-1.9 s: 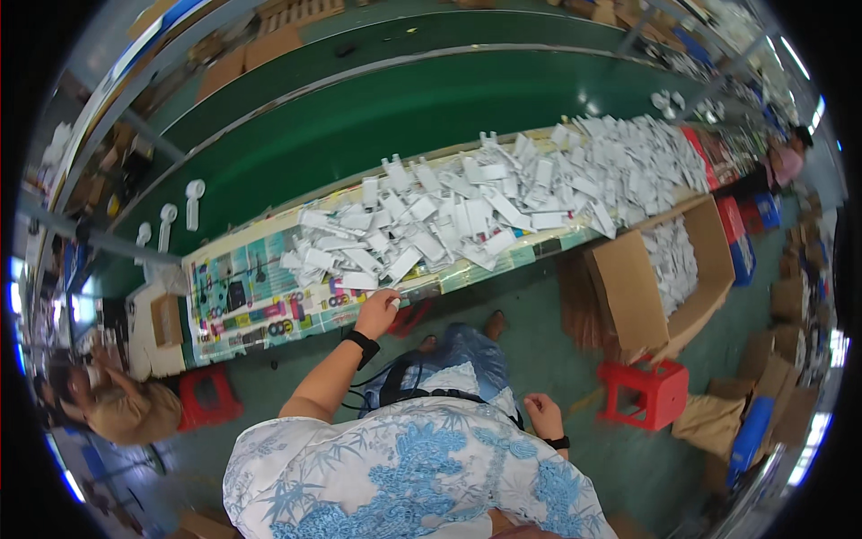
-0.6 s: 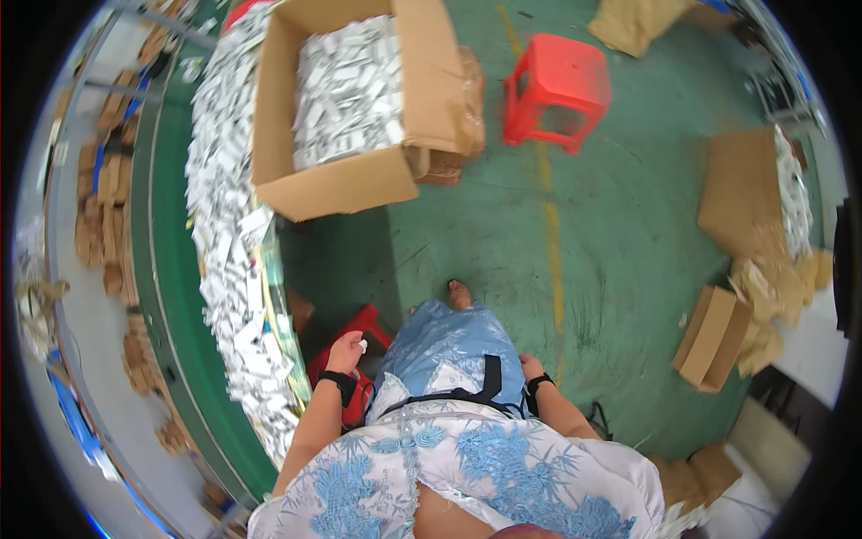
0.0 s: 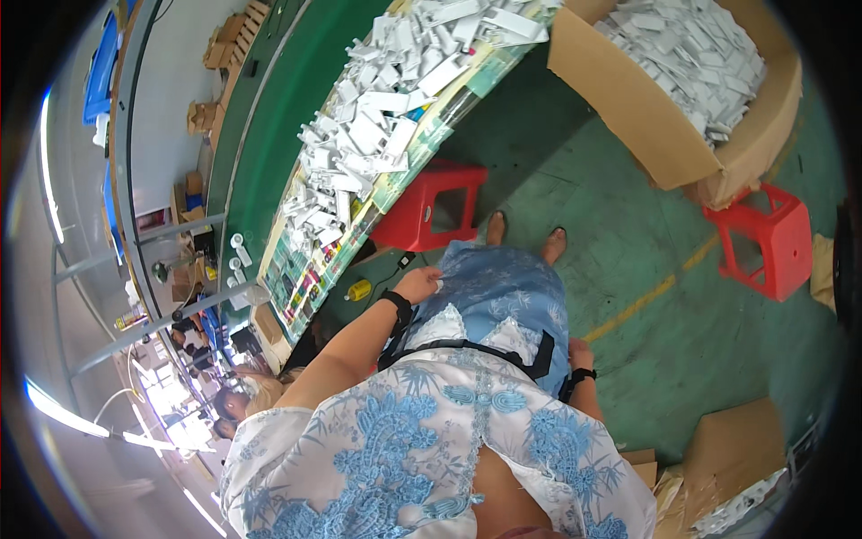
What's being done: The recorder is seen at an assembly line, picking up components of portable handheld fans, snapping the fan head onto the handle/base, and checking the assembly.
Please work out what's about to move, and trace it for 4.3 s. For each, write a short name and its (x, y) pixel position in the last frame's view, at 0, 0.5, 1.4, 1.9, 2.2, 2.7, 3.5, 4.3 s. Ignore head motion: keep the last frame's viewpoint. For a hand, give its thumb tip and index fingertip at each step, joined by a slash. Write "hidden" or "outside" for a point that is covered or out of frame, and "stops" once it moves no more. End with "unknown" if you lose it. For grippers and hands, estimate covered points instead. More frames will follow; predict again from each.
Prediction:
red plastic stool: (431, 205) (431, 205) (491, 208) (523, 210) (561, 242) (557, 240) (489, 239) hidden
left hand: (437, 284)/(439, 274) (358, 259)/(362, 246) (366, 276)/(372, 272) (359, 278)/(366, 272) (356, 275)/(363, 270) (357, 273)/(363, 266) (373, 268)/(377, 264) (378, 280)/(390, 270)
right hand: (569, 342)/(568, 341) (563, 273)/(561, 269) (434, 187)/(446, 176) (536, 238)/(549, 240) (557, 275)/(555, 275) (533, 271)/(526, 279) (515, 242)/(520, 234) (545, 99)/(555, 94)

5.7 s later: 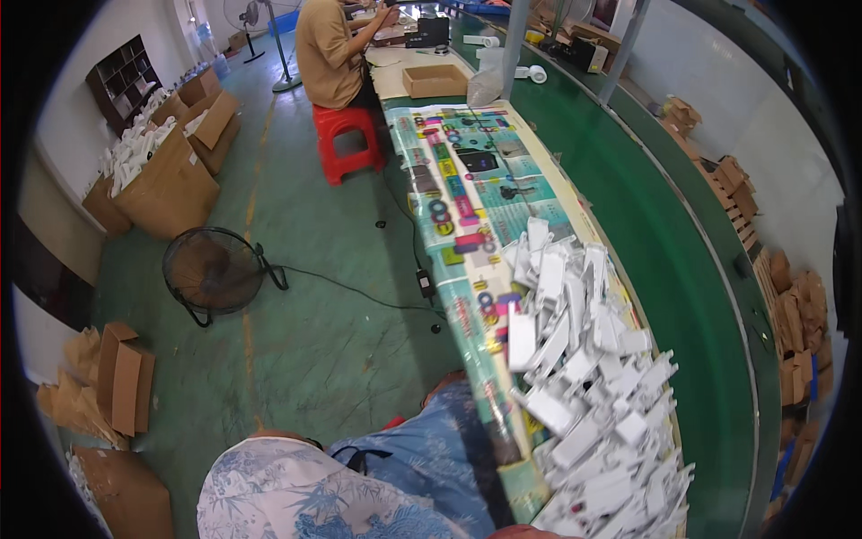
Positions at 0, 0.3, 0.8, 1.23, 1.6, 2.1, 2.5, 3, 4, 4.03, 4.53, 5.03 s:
left hand: (320, 435)/(317, 430) (366, 432)/(363, 426) (424, 432)/(423, 423) (413, 406)/(411, 404) (450, 474)/(470, 474) (533, 536)/outside (552, 534)/outside outside outside outside outside/(663, 538) (675, 526)/outside
right hand: outside (591, 501)/(582, 502) (622, 478)/(612, 486) outside outside outside outside unknown

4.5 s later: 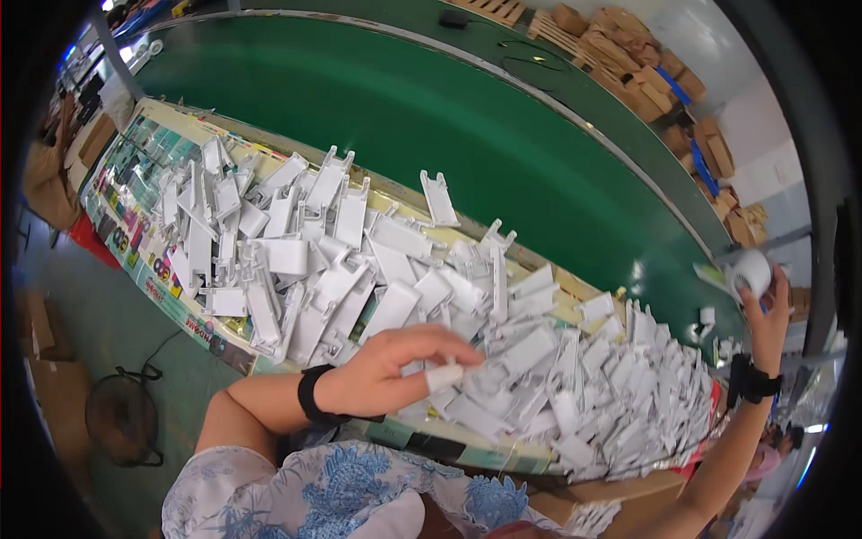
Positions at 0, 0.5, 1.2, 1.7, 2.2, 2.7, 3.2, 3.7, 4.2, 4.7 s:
white handheld fan: (741, 275) (508, 396) (491, 389) (487, 395) (478, 396) (472, 387) (391, 274) (393, 261) (372, 267) (327, 251)
white plastic handle cover: (439, 199) (439, 199) (439, 199) (439, 199) (439, 199) (439, 199) (411, 170) (497, 365) (394, 323) (365, 299)
left hand: (450, 376)/(473, 360) (448, 346)/(492, 416) (443, 382)/(466, 376) (441, 399)/(458, 380) (448, 402)/(459, 378) (429, 413)/(444, 384) (390, 304)/(422, 279) (388, 279)/(405, 249) (373, 283)/(402, 259) (321, 276)/(327, 228)
right hand: (748, 293)/(767, 264) (527, 475)/(577, 326) (555, 399)/(529, 398) (550, 408)/(526, 397) (505, 443)/(490, 382) (518, 249)/(475, 226) (429, 173)/(429, 161) (474, 381)/(503, 306) (417, 350)/(409, 295) (393, 327)/(421, 302)

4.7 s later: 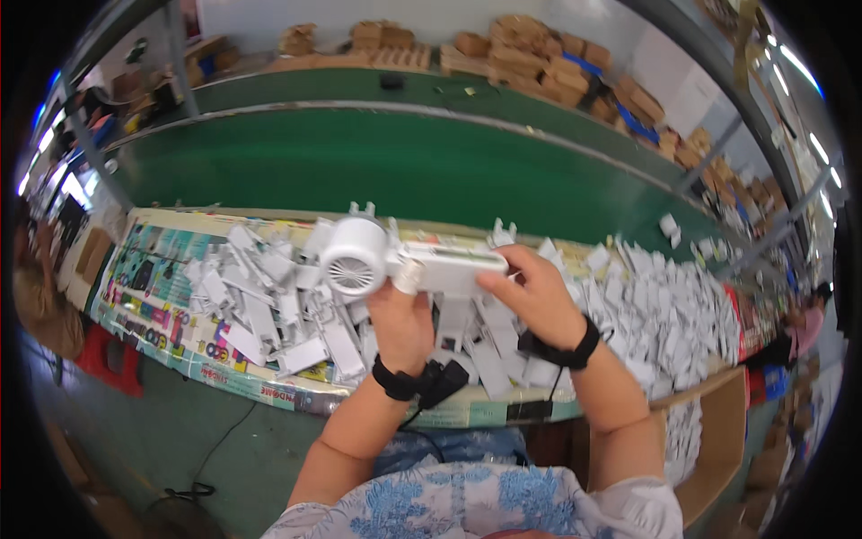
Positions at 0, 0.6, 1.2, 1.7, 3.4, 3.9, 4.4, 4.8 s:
white handheld fan: (397, 261) (409, 274) (456, 265) (485, 168) (442, 168) stops
white plastic handle cover: (451, 274) (462, 302) (488, 301) (504, 173) (448, 187) stops
white handheld fan: (669, 228) (669, 228) (669, 228) (669, 228) (651, 170) (646, 197) (632, 250) (599, 337)
left hand: (412, 269)/(400, 237) (413, 288)/(424, 243) (463, 267)/(466, 259) (475, 293)/(477, 258) (480, 324)/(484, 318) (516, 349)/(526, 335) (509, 325)/(522, 312) (492, 308)/(547, 316)
right hand: (481, 281)/(486, 267) (484, 336)/(521, 313) (499, 340)/(485, 269) (517, 182)/(514, 161) (647, 172)/(655, 164) unknown

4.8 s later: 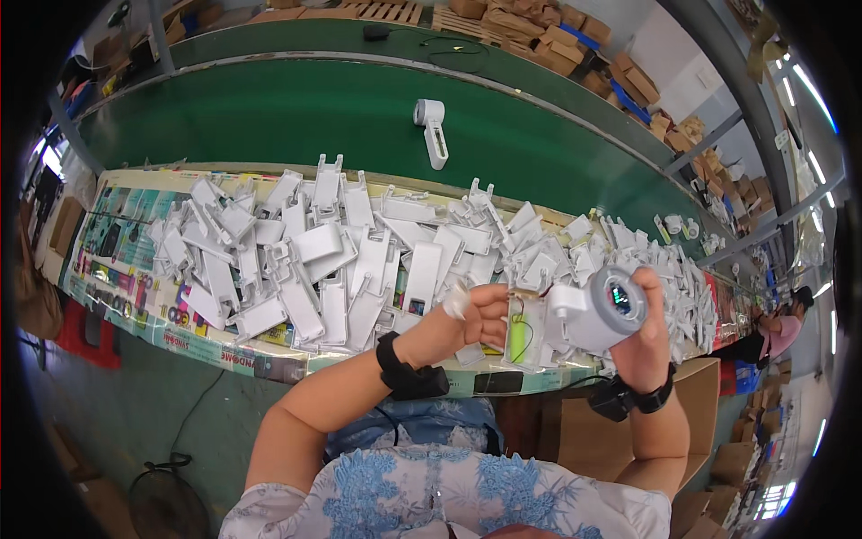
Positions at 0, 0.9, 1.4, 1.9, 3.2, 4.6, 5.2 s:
white handheld fan: (576, 315) (536, 337) (544, 339) (541, 349) (472, 266) (416, 283) (463, 228)
white plastic handle cover: hidden hidden hidden hidden (589, 296) (491, 296) (502, 284)
left hand: (462, 273)/(521, 286) (501, 311)/(516, 314) (503, 354)/(508, 342) (504, 361)/(504, 339) (475, 275)/(488, 264) (461, 300)/(445, 254) (492, 248)/(488, 231)
right hand: (656, 325)/(634, 270) (572, 347)/(577, 322) (588, 327)/(574, 315) (570, 369)/(561, 326) (598, 326)/(592, 293) (515, 307)/(511, 302) (505, 319)/(502, 312)

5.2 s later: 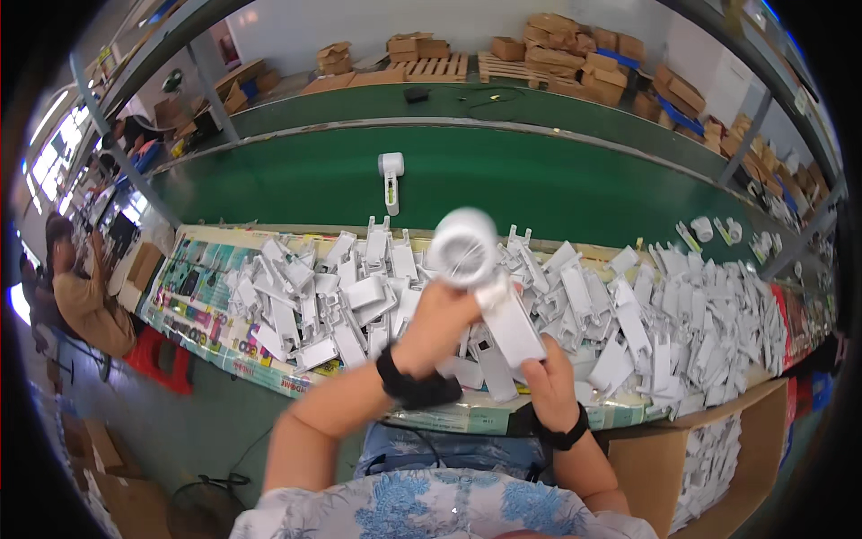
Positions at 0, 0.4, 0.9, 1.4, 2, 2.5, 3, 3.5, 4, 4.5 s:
white handheld fan: (485, 276) (454, 165) (472, 163) (413, 174) stops
white plastic handle cover: (512, 326) (452, 192) (428, 191) (406, 191) stops
white handheld fan: (696, 232) (696, 232) (696, 232) (696, 232) (683, 233) (682, 190) (547, 254) (500, 281) (563, 289) (570, 325)
left hand: (498, 292)/(501, 277) (454, 167)/(443, 165) (468, 157)/(458, 151) (472, 451)/(490, 453) (469, 370)/(472, 370) (468, 354)/(474, 348) (494, 276)/(514, 264) (457, 241)/(487, 243) (526, 304)/(539, 300) (530, 345)/(530, 321)
right hand: (522, 360)/(524, 353) (531, 421)/(531, 413) (557, 423)/(560, 407) (752, 264)/(753, 256) (669, 251)/(679, 242) (685, 197)/(688, 205) (533, 305)/(541, 284) (524, 319)/(536, 250) (601, 268)/(582, 257) (584, 342)/(555, 286)

